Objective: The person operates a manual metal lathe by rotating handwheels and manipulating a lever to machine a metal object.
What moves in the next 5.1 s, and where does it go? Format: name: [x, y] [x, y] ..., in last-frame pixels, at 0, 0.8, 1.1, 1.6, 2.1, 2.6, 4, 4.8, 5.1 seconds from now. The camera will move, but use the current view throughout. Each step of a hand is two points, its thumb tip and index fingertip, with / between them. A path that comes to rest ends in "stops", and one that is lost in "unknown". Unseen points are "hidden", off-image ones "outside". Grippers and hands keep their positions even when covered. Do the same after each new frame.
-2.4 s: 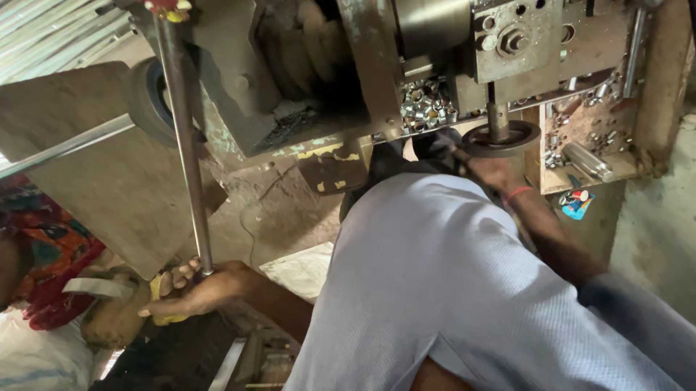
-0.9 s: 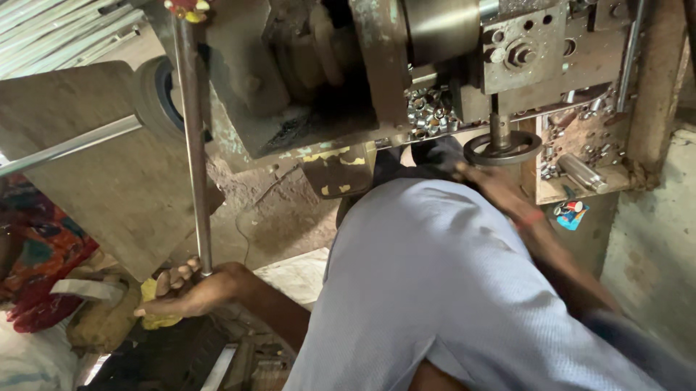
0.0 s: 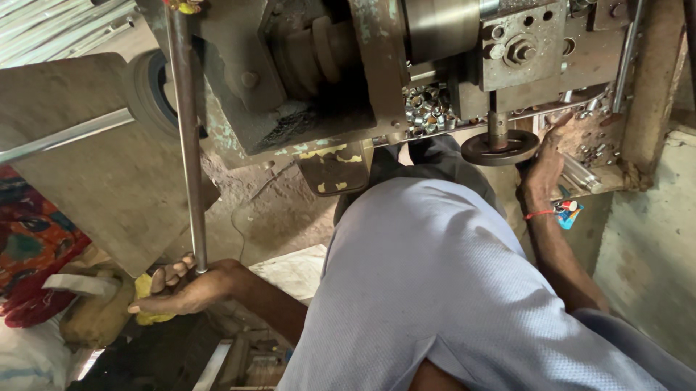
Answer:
right hand: [566, 116]/[532, 149] [500, 141]/[501, 130] [462, 164]/[468, 162] [491, 160]/[479, 171] [551, 130]/[511, 133] [580, 116]/[531, 127] [506, 150]/[498, 132] [566, 113]/[519, 131] [546, 126]/[520, 161]

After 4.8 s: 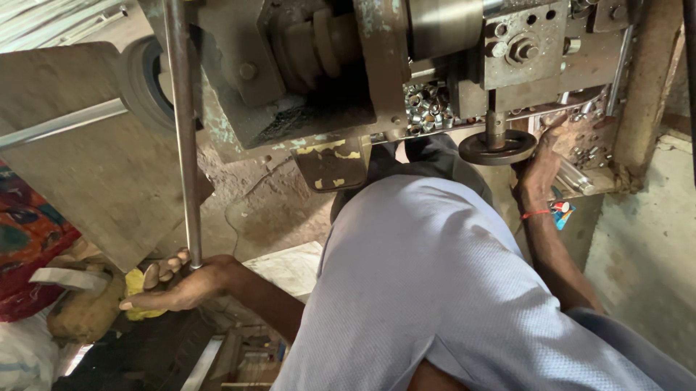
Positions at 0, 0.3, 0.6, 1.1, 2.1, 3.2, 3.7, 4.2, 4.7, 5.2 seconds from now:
left hand: [124, 308]/[153, 268] [124, 306]/[155, 268] [125, 302]/[151, 271] [145, 309]/[175, 280] [121, 310]/[156, 269] [124, 305]/[155, 272] [124, 308]/[153, 268] [125, 310]/[159, 273] [125, 310]/[158, 271] [124, 303]/[153, 270]
right hand: [563, 114]/[516, 131] [543, 127]/[516, 161] [480, 141]/[481, 144] [473, 146]/[463, 135] [568, 123]/[521, 127] [476, 170]/[463, 176] [466, 163]/[461, 163] [519, 133]/[492, 154] [566, 116]/[512, 132] [469, 145]/[464, 144]

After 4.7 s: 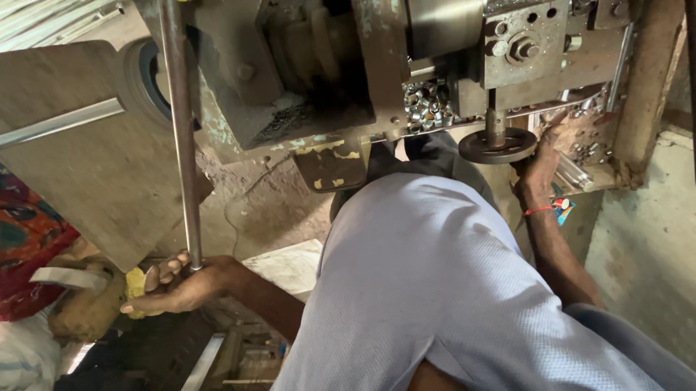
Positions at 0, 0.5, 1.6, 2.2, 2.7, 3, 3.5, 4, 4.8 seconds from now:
left hand: [125, 311]/[157, 271] [125, 303]/[152, 270] [127, 314]/[148, 270] [125, 310]/[155, 271] [125, 308]/[154, 269] [131, 308]/[141, 273] [129, 308]/[159, 274] [126, 309]/[160, 271] [136, 307]/[154, 268]
right hand: [567, 113]/[512, 129] [468, 143]/[464, 142] [482, 147]/[485, 153] [562, 113]/[520, 134] [479, 146]/[482, 145] [499, 141]/[498, 155] [467, 145]/[463, 140] [468, 157]/[467, 162] [557, 122]/[525, 145]

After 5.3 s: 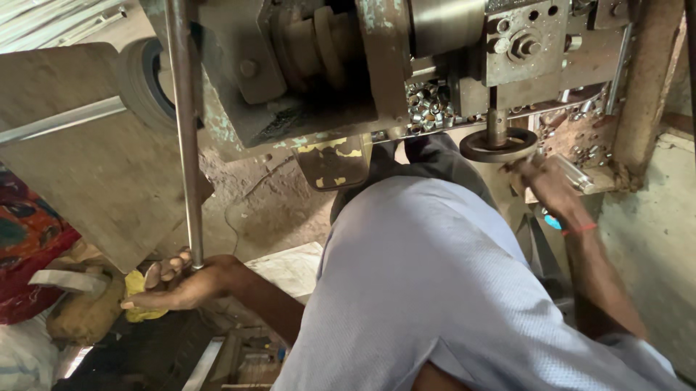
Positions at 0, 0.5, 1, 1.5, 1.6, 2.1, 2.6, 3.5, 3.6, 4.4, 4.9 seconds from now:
left hand: [128, 307]/[154, 272] [128, 307]/[160, 271] [147, 269]/[112, 312] [150, 268]/[117, 312] [147, 273]/[115, 311] [132, 310]/[154, 269] [143, 313]/[169, 279] [125, 312]/[158, 273] [124, 310]/[158, 273] [127, 306]/[155, 271] [143, 313]/[168, 276]
right hand: [487, 150]/[486, 152] [464, 165]/[465, 160] [480, 150]/[476, 161] [569, 110]/[515, 118] [576, 117]/[528, 116] [496, 137]/[491, 127] [475, 147]/[469, 141] [565, 121]/[522, 128] [564, 113]/[519, 122] [509, 147]/[501, 145] [473, 142]/[475, 143]

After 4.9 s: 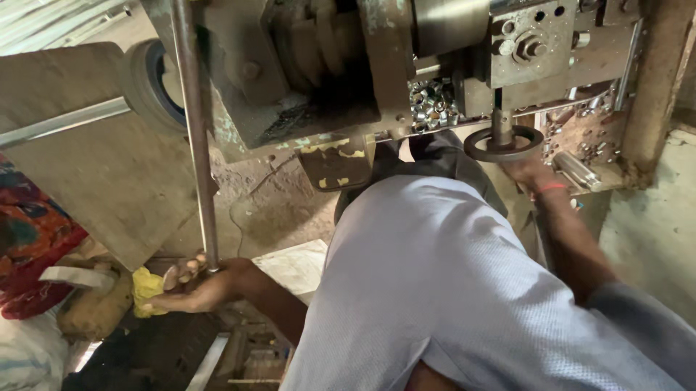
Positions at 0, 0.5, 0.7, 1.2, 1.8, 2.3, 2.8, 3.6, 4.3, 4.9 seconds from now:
left hand: [149, 311]/[173, 275] [140, 311]/[152, 269] [162, 268]/[133, 298] [134, 309]/[164, 270] [133, 308]/[162, 272] [136, 307]/[162, 273] [135, 308]/[159, 269] [146, 296]/[125, 289] [133, 304]/[159, 271] [132, 310]/[164, 272]
right hand: [477, 140]/[480, 141] [483, 150]/[480, 146] [530, 133]/[503, 139] [575, 113]/[534, 143] [503, 154]/[494, 150] [472, 149]/[480, 147] [478, 154]/[477, 163] [581, 115]/[531, 139] [484, 169]/[489, 164] [486, 157]/[480, 156]

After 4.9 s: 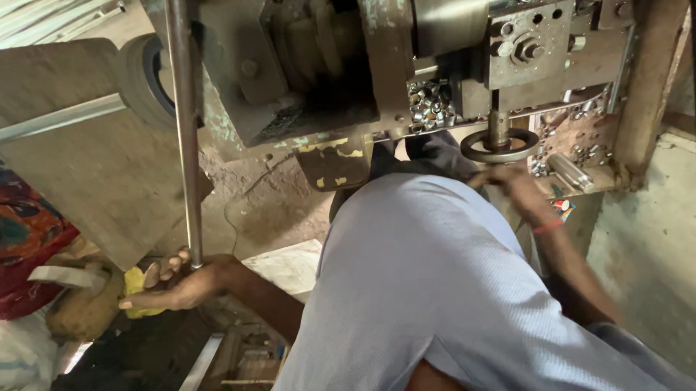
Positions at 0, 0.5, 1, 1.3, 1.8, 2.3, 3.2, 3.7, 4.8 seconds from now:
right hand: [482, 158]/[476, 157] [538, 130]/[504, 131] [570, 112]/[516, 133] [503, 137]/[482, 149] [477, 175]/[463, 184] [502, 187]/[465, 140] [567, 114]/[521, 140] [471, 143]/[474, 149] [492, 148]/[484, 145]

